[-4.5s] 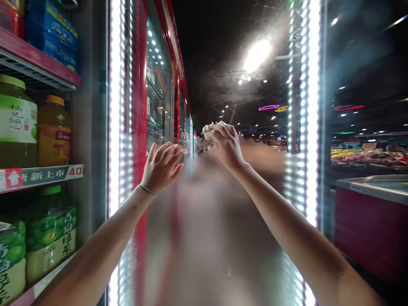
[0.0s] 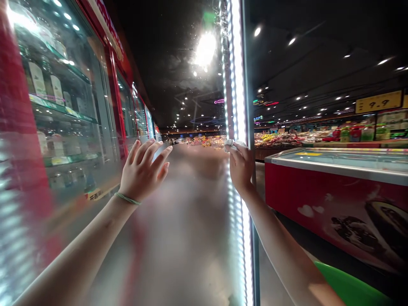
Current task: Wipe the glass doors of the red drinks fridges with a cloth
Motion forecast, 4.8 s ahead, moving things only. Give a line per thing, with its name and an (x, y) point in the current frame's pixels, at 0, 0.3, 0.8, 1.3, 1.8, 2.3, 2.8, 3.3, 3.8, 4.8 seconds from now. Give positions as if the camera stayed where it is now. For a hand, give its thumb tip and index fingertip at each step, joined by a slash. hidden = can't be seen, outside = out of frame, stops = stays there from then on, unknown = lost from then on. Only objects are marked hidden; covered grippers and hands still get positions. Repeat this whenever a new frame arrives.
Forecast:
white cloth: (234, 145) (233, 149) (230, 144) (224, 146) (210, 143) (210, 141) (184, 146) (184, 137) (171, 143) (159, 132)
left hand: (165, 163)/(172, 148) (165, 164)/(173, 148) (164, 165)/(172, 149) (163, 169)/(171, 152) (161, 170)/(170, 153) (157, 172)/(164, 155) (147, 175)/(151, 157) (144, 176)/(146, 158) (137, 178)/(140, 160) (132, 179)/(132, 161)
right hand: (231, 150)/(223, 145) (231, 152)/(223, 148) (227, 153)/(219, 148) (220, 152)/(212, 148) (209, 149)/(200, 147) (204, 147)/(194, 143) (183, 152)/(173, 147) (180, 148)/(169, 142) (168, 151)/(155, 145) (154, 142)/(138, 136)

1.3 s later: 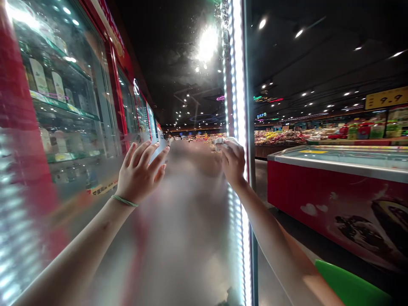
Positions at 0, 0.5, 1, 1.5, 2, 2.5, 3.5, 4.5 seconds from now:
white cloth: (224, 143) (210, 139) (210, 138) (183, 143) (183, 134) (171, 140) (157, 129) (130, 129)
left hand: (162, 166)/(171, 149) (161, 167)/(169, 150) (157, 169)/(163, 152) (147, 172)/(150, 154) (143, 173)/(146, 155) (137, 175)/(139, 157) (132, 176)/(132, 158) (128, 178)/(127, 160)
right hand: (220, 149)/(212, 145) (209, 146)/(199, 144) (204, 144)/(194, 140) (183, 149)/(172, 144) (180, 145)/(168, 139) (167, 148)/(154, 142) (153, 139)/(137, 133) (129, 140)/(111, 135)

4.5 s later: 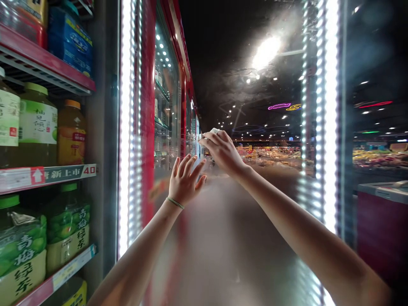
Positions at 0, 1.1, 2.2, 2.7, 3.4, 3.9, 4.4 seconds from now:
white cloth: (212, 136) (194, 133) (175, 131) (159, 127) (203, 143) (212, 153) (221, 154)
left hand: (202, 174)/(204, 160) (193, 178)/(192, 164) (159, 191)/(160, 175) stops
right hand: (209, 144)/(198, 139) (195, 138)/(182, 136) (173, 143)/(160, 138) (156, 137)/(144, 134) (200, 146)/(187, 139) (209, 158)/(196, 151) (217, 160)/(205, 151)

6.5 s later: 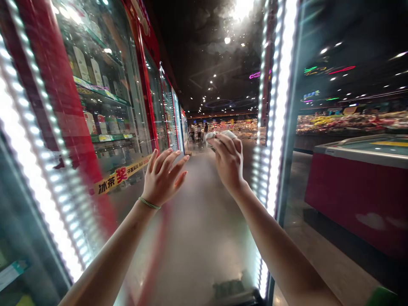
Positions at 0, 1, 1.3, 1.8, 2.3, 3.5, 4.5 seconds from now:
white cloth: (220, 139) (251, 145) (264, 145) (262, 145) (258, 156) (240, 158) (235, 157)
left hand: (183, 171)/(189, 158) (207, 172)/(216, 161) (216, 174)/(223, 162) (217, 177)/(225, 164) (214, 178)/(222, 166) (203, 182)/(209, 169) (193, 183)/(198, 169)
right hand: (212, 145)/(201, 139) (245, 147)/(235, 144) (256, 148)/(246, 145) (257, 155)/(247, 149) (258, 160)/(248, 153) (236, 161)/(227, 157) (226, 161)/(217, 157)

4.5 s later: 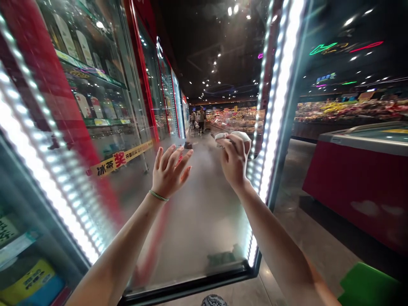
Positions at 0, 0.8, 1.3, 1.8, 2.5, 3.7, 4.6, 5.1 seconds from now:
white cloth: (232, 140) (214, 133) (213, 132) (197, 130) (190, 131) (151, 128) (116, 132) (101, 137)
left hand: (189, 166)/(193, 152) (182, 167)/(183, 151) (175, 166)/(175, 151) (170, 167)/(169, 152) (165, 167)/(160, 153) (139, 174)/(135, 159) (130, 189)/(118, 172) (129, 203)/(115, 189)
right hand: (223, 145)/(213, 141) (207, 144)/(197, 141) (203, 140)/(192, 138) (190, 140)/(180, 139) (182, 141)/(167, 138) (150, 142)/(131, 138) (116, 144)/(97, 143) (102, 151)/(84, 148)

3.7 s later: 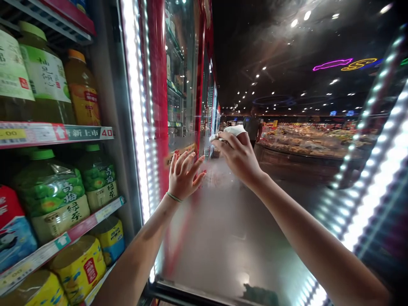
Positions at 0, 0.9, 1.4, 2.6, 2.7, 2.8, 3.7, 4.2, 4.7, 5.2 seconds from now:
white cloth: (229, 133) (202, 132) (187, 135) (155, 136) (154, 140) (155, 147) (211, 156) (229, 151) (226, 158) (193, 161)
left hand: (202, 172)/(203, 158) (192, 183)/(189, 167) (187, 196)/(183, 180) (181, 190)/(172, 174) (180, 193)/(170, 177) (180, 194)/(170, 178) (211, 204)/(207, 187) (217, 204)/(214, 188) (212, 204)/(207, 188) (182, 201)/(172, 184)
right hand: (224, 145)/(210, 139) (198, 143)/(184, 139) (184, 146)/(172, 141) (157, 148)/(144, 148) (156, 155)/(143, 156) (158, 160)/(145, 161) (204, 173)/(193, 165) (216, 172)/(206, 162) (218, 175)/(205, 167) (187, 179)/(174, 175)

